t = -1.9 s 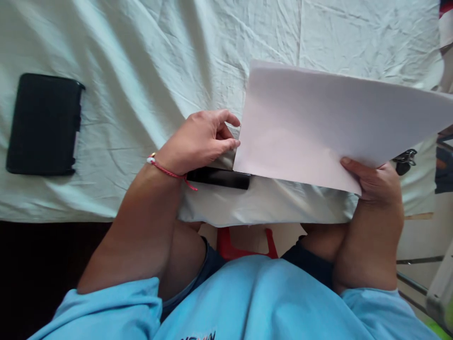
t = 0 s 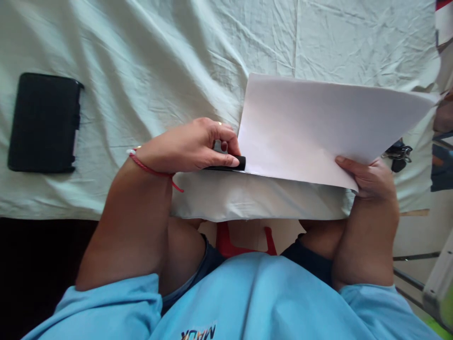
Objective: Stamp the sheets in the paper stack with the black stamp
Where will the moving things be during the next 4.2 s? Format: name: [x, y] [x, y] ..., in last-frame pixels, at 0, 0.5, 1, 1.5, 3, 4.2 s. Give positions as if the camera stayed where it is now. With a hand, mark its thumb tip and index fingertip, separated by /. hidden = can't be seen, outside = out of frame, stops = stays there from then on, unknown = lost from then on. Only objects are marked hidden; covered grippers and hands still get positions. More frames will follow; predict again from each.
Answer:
stack of white paper sheets: [322, 130] [324, 122] [333, 97] [330, 99] [331, 90] [331, 90]
left hand: [241, 162]/[236, 162] [241, 166]/[236, 166] [225, 109]/[222, 115] [240, 127]/[218, 142] [242, 122]/[220, 140] [249, 132]/[232, 139]
right hand: [332, 159]/[344, 149] [332, 153]/[348, 145] [340, 147]/[357, 139] [348, 140]/[357, 137] [351, 139]/[363, 138] [350, 139]/[363, 137]

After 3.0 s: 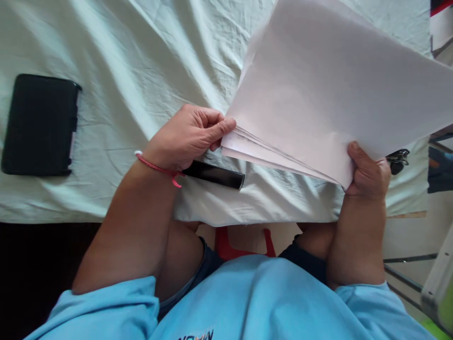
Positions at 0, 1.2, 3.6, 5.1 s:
stack of white paper sheets: [329, 94] [329, 94] [307, 163] [314, 109]
left hand: [241, 126]/[219, 143] [248, 135]/[231, 142] [242, 143]/[239, 128] unknown

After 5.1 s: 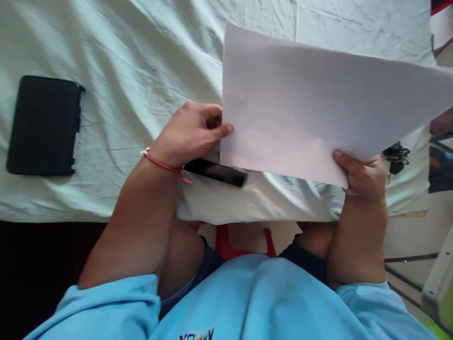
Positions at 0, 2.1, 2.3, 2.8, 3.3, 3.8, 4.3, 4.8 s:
stack of white paper sheets: [315, 109] [329, 95] [329, 97] [331, 99] [331, 127] [323, 126] [335, 120] [331, 125]
black stapler-like stamp: [216, 172] [216, 172] [216, 172] [216, 172] [219, 174] [220, 165] [220, 157] [219, 157]
right hand: [331, 151]/[345, 145] [339, 150]/[348, 143] [339, 149]/[349, 144] [339, 150]/[350, 143] [344, 159]/[354, 153] [337, 157]/[347, 151] [347, 158]/[358, 150] [343, 160]/[354, 150]

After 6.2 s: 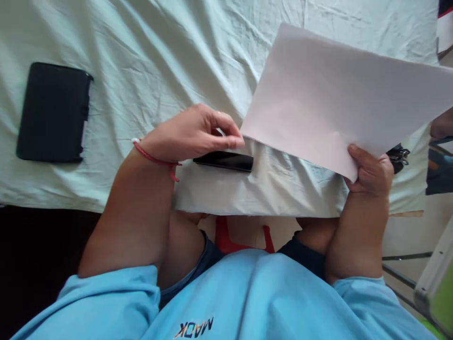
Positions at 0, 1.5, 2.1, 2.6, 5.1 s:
stack of white paper sheets: [336, 102] [338, 89] [332, 83] [337, 80] hidden
left hand: [244, 140]/[237, 145] [254, 119]/[225, 134] [259, 116]/[231, 120] [248, 102]/[228, 124] unknown
right hand: [347, 146]/[359, 138] [353, 138]/[359, 137] [352, 139]/[359, 137] [357, 137]/[361, 136] unknown

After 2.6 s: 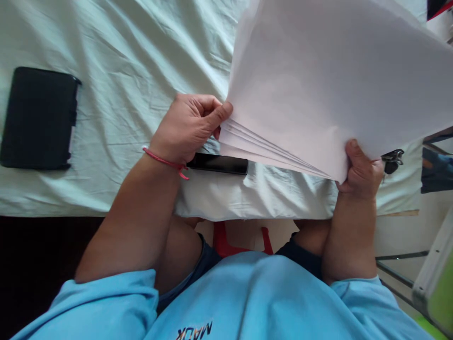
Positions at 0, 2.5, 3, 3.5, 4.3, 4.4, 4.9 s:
stack of white paper sheets: [329, 83] hidden [291, 134] [315, 79] [330, 68] [331, 71] [314, 84]

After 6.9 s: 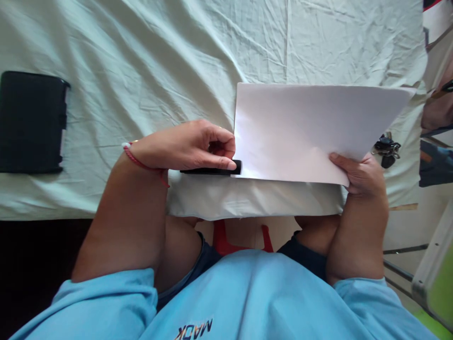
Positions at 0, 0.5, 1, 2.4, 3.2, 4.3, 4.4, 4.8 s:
stack of white paper sheets: [311, 132] [313, 127] [325, 78] [325, 81] [321, 81] [318, 75] [318, 73] [317, 71]
left hand: [236, 168]/[220, 165] [239, 167]/[215, 160] [234, 109]/[217, 110] [241, 110]/[218, 137] [238, 101]/[213, 123] [240, 97]/[216, 119] [242, 100]/[219, 120] [241, 97]/[212, 121]
right hand: [326, 155]/[334, 148] [327, 151]/[337, 143] [336, 137]/[349, 131] stops

